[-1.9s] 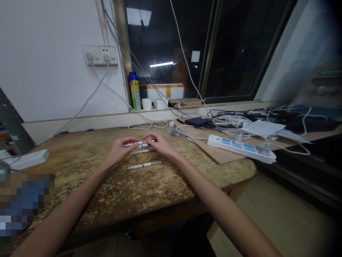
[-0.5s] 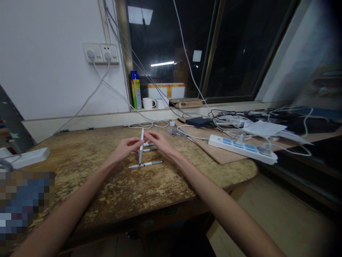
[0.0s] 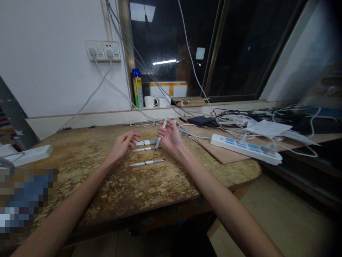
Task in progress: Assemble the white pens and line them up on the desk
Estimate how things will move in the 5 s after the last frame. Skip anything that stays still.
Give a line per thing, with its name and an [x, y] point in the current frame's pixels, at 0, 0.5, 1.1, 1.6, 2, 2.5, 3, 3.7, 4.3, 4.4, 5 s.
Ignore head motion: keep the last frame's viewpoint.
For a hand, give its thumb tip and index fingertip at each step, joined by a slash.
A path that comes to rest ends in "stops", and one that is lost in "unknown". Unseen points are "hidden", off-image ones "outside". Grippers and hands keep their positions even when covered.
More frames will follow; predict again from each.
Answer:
white pen with grey grip: [161, 134] [162, 135] [164, 133] [163, 134] [163, 134] [160, 133] [144, 142] [146, 159] stops
left hand: [136, 132]/[140, 137] [136, 136]/[140, 141] [136, 136]/[140, 141] [137, 136]/[140, 141] [137, 137]/[140, 141] [138, 135]/[141, 138] [144, 140]/[141, 140] [140, 161]/[139, 162] [142, 151]/[140, 156] [142, 148]/[141, 150] [141, 145]/[143, 144]
right hand: [166, 119]/[163, 124] [168, 118]/[165, 124] [170, 117]/[166, 122] [170, 118]/[166, 121] [169, 118]/[165, 122] [162, 122]/[164, 126] [146, 140]/[145, 141] [156, 160]/[155, 160] [157, 146]/[155, 144] [155, 148]/[155, 147] [150, 146]/[149, 147]

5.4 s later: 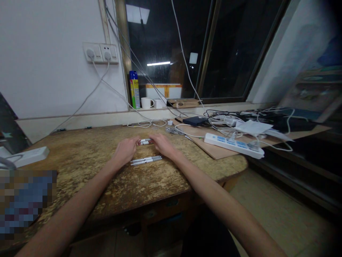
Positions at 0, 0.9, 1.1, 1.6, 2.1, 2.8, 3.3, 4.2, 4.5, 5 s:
white pen with grey grip: [144, 142] [144, 142] [144, 142] [141, 144] [141, 143] [142, 143] [143, 145] [134, 146] [138, 145] [138, 147]
left hand: [137, 143]/[139, 143] [142, 142]/[142, 147] [143, 142]/[144, 144] [139, 146]/[140, 147] [139, 145]/[139, 152] [138, 145]/[139, 152] [141, 149]/[147, 146] [138, 145]/[142, 144] [138, 148]/[142, 145] [142, 148]/[145, 145]
right hand: [153, 142]/[148, 143] [147, 142]/[147, 140] [148, 141]/[147, 145] [147, 145]/[146, 146] [146, 144]/[146, 147] [149, 146]/[149, 142] [151, 145]/[149, 144] [157, 138]/[156, 136] [154, 140]/[154, 141] [150, 142]/[151, 148]

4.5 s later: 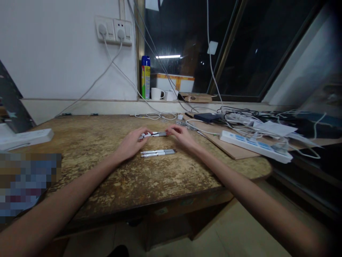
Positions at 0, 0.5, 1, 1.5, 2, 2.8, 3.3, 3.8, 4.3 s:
white pen with grey grip: [150, 135] [149, 137] [143, 134] stops
right hand: [167, 131]/[166, 133] [163, 132]/[163, 140] [172, 124]/[171, 135] [169, 131]/[168, 134] [169, 131]/[169, 134] [172, 126]/[171, 136] stops

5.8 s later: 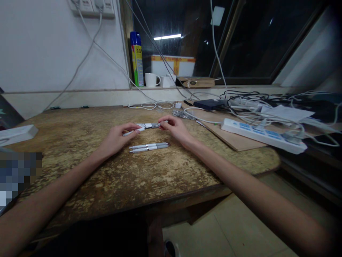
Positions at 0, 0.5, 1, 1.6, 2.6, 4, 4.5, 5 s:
white pen with grey grip: [139, 130] [143, 132] [143, 132] [143, 133] [143, 135] [135, 120] [161, 109] [165, 107]
left hand: [141, 132]/[143, 130] [143, 134]/[146, 132] [143, 135]/[146, 133] [144, 134]/[146, 133] [146, 137]/[148, 134] [137, 117]/[141, 118] [131, 119]/[135, 123] [131, 122]/[136, 125]
right hand: [160, 123]/[158, 123] [152, 131]/[151, 130] [152, 129]/[151, 128] [154, 129]/[151, 131] [153, 127]/[151, 131] [129, 103]/[130, 112] [168, 84]/[161, 92] [174, 83]/[167, 90]

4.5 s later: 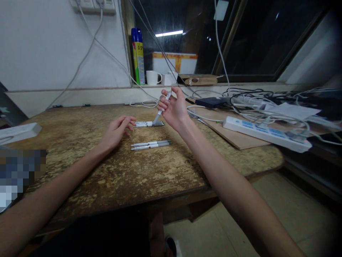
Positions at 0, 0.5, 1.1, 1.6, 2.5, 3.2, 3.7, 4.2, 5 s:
white pen with grey grip: [163, 106] [167, 104] [166, 104] [166, 105] [160, 113] [145, 124] [149, 139] stops
left hand: [133, 117]/[137, 121] [133, 119]/[137, 123] [134, 120]/[138, 123] [134, 120]/[139, 124] [137, 121]/[138, 115] [135, 120]/[133, 126] [139, 139]/[138, 142] unknown
right hand: [170, 81]/[163, 90] [176, 80]/[169, 87] [172, 78]/[163, 85] [172, 78]/[164, 86] [146, 108]/[149, 108] [154, 121]/[156, 124] [163, 137]/[164, 140] [161, 136]/[162, 139] [159, 125]/[156, 125]

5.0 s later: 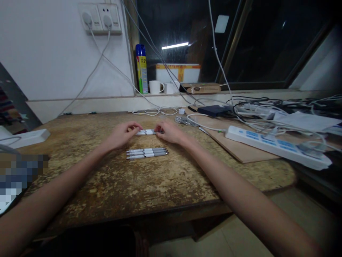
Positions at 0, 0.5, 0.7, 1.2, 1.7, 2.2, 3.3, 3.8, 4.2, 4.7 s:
white pen with grey grip: [146, 133] [146, 136] [147, 131] [147, 129] [145, 130] [146, 132] [145, 132] [144, 131] [139, 131] [135, 130]
left hand: [141, 129]/[142, 132] [146, 139]/[149, 136] [145, 136]/[148, 134] [143, 128]/[143, 132] [141, 129]/[138, 134] [142, 131]/[139, 139] [142, 133]/[139, 142] [140, 131]/[138, 141] [142, 132]/[143, 133] [139, 130]/[140, 130]
right hand: [158, 134]/[156, 133] [156, 133]/[157, 135] [154, 132]/[154, 134] [153, 131]/[153, 135] [148, 130]/[150, 133] [151, 129]/[151, 133] [149, 132]/[149, 133] [153, 131]/[153, 128] [158, 125]/[156, 124] [163, 123]/[160, 123]

